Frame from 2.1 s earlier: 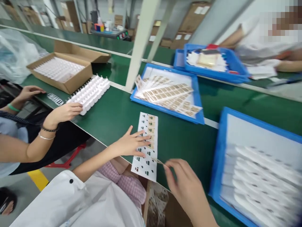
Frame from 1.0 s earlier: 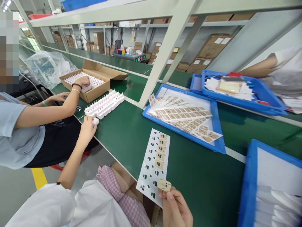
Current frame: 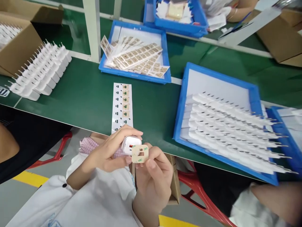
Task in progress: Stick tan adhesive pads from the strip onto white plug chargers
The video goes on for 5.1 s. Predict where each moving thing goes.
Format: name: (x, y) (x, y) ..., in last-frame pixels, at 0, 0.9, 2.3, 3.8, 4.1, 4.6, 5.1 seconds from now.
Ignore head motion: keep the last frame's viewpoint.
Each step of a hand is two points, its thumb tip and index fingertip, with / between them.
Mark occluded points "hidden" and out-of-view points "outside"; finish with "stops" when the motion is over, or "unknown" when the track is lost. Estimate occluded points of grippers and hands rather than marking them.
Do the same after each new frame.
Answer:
tan adhesive pad: (140, 153) (194, 134) (142, 154) (141, 151) (139, 146) (139, 143) (137, 140)
white plug charger: (131, 144) (147, 148) (139, 152) (140, 151) (139, 146) (139, 143) (136, 140)
left hand: (135, 163)/(143, 136) (150, 163)/(153, 140) (143, 169)/(150, 144) (143, 167)/(150, 144) (142, 164)/(149, 141) (140, 155)/(146, 137) (136, 153)/(136, 127)
right hand: (149, 157)/(146, 170) (188, 145)/(178, 155) (147, 159)/(146, 170) (143, 151)/(147, 157) (145, 142)/(144, 154) (139, 132)/(146, 145) (152, 127)/(145, 143)

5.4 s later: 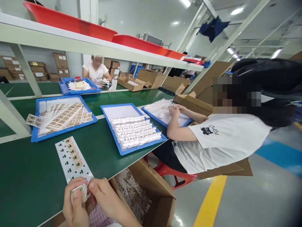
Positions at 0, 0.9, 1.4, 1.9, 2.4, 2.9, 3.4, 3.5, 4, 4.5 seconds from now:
white backing strip with tan pads: (75, 165) (75, 165) (75, 165) (74, 169) (77, 171) (77, 173) (75, 172) (74, 172) (78, 170) (75, 159)
white plug charger: (80, 193) (113, 115) hidden hidden hidden hidden hidden hidden hidden hidden
tan adhesive pad: hidden hidden hidden hidden hidden hidden hidden hidden (82, 161) (78, 174)
left hand: (78, 189)/(84, 186) (67, 176)/(73, 171) (65, 175)/(72, 172) (77, 170)/(78, 156) (78, 171)/(78, 159) (76, 170)/(78, 158) (74, 168)/(76, 159) (74, 168)/(75, 157) (74, 168)/(76, 157) outside
right hand: (90, 180)/(90, 197) (110, 111)/(112, 110) (107, 118)/(110, 117) (80, 163)/(72, 158) (82, 166)/(76, 162) (81, 166)/(78, 161) (80, 159)/(81, 161) (80, 159)/(82, 160) (84, 162)/(87, 165) (79, 175)/(85, 179)

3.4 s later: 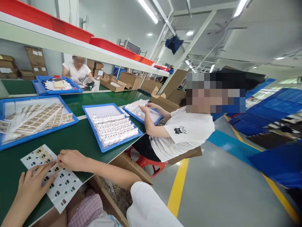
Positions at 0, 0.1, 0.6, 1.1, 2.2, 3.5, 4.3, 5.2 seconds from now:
white backing strip with tan pads: (52, 177) (51, 177) (55, 174) (53, 162) stops
tan adhesive pad: hidden hidden (59, 163) (55, 178) (76, 165) (69, 195) stops
left hand: (52, 173)/(54, 163) (52, 173)/(53, 162) (51, 173)/(54, 161) outside (75, 196)/(61, 188) (66, 211)/(66, 182) (64, 203)/(71, 179) (63, 203)/(70, 178)
right hand: (58, 163)/(60, 164) (58, 162)/(60, 164) (62, 164)/(65, 167) (57, 178)/(63, 182) (72, 168)/(75, 179) (69, 196)/(78, 205) (68, 196)/(75, 204) (69, 196)/(75, 204)

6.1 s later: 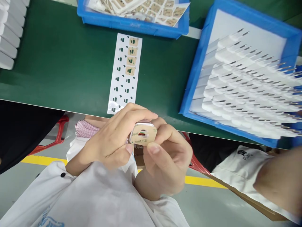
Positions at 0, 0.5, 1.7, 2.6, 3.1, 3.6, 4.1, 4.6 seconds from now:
white backing strip with tan pads: (125, 73) (125, 73) (125, 73) (125, 73) (125, 73) (125, 73) (125, 73) (123, 81)
tan adhesive pad: (144, 134) (144, 133) (136, 106) (119, 113) hidden hidden hidden hidden
white plug charger: (143, 133) (143, 132) (136, 108) (121, 114) (204, 67) (241, 33) hidden hidden
left hand: (145, 146)/(161, 120) (147, 144)/(162, 120) (122, 134)/(139, 100) (119, 109)/(125, 106) (118, 97)/(124, 85) (97, 86)/(104, 86) (99, 85)/(107, 86) (119, 75)/(126, 62)
right hand: (145, 138)/(151, 153) (144, 138)/(152, 152) (132, 104)/(141, 119) (139, 102)/(124, 110) (232, 48)/(229, 38) (255, 11)/(254, 15) outside (129, 77)/(125, 60)

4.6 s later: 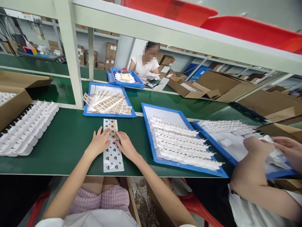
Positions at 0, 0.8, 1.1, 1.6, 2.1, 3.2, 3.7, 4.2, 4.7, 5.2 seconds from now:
white backing strip with tan pads: (112, 145) (113, 153) (112, 154) (113, 152) (113, 152) (115, 147) stops
tan adhesive pad: hidden hidden hidden hidden hidden (108, 158) (119, 160) (143, 173) (131, 181) (129, 183)
white plug charger: hidden hidden hidden hidden hidden (7, 166) (85, 165) (122, 177) (125, 178) (125, 178)
left hand: (109, 140)/(112, 132) (110, 143)/(114, 137) (111, 143)/(114, 139) (110, 143)/(113, 135) (110, 142)/(113, 136) (21, 161)/outside (85, 174)/(79, 159) (129, 185)/(130, 168) (131, 184)/(131, 170) (128, 190)/(130, 170)
right hand: (115, 140)/(111, 131) (116, 142)/(113, 138) (117, 141)/(115, 141) (118, 141)/(116, 141) (115, 139)/(115, 139) (111, 160)/(114, 164) (121, 162)/(122, 171) (145, 173)/(144, 184) (136, 181)/(136, 193) (133, 186)/(133, 196)

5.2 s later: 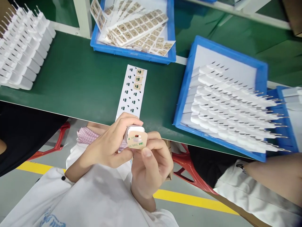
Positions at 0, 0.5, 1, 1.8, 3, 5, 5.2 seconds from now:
tan adhesive pad: (137, 140) (135, 141) (136, 141) (136, 139) (132, 130) (134, 125) (132, 125)
white plug charger: (134, 134) (134, 138) (134, 139) (134, 138) (132, 129) (135, 124) (132, 125)
left hand: (135, 146)/(145, 127) (139, 155)/(147, 132) (140, 156)/(146, 132) (141, 156)/(146, 130) (114, 135)/(142, 123) (129, 132)/(131, 111) (131, 128)/(129, 111)
right hand: (144, 145)/(139, 153) (142, 147)/(138, 155) (143, 147)/(139, 156) (141, 145)/(137, 153) (134, 128)/(134, 136) (130, 116)/(142, 128) (145, 116)/(142, 131)

